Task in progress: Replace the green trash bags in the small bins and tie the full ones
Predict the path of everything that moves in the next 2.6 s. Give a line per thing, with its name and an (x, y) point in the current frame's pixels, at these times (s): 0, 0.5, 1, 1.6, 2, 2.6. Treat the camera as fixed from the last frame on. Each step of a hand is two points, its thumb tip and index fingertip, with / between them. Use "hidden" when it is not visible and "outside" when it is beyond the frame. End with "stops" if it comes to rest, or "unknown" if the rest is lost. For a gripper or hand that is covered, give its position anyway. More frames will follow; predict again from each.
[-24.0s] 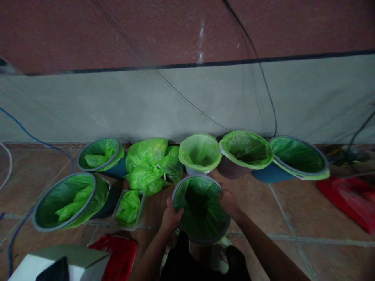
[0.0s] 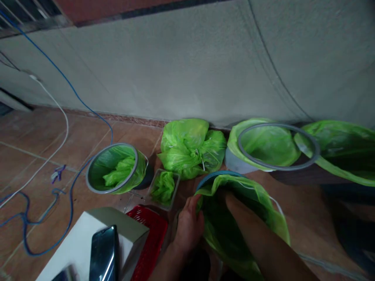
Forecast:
green drawstring trash bag: (241, 221) (243, 226) (244, 224) (236, 224) (258, 256) outside
left hand: (199, 214)/(203, 196) (198, 215)/(202, 197) (199, 214)/(202, 197) (184, 202)/(186, 197) (218, 206)/(219, 201) (273, 197)/(285, 180)

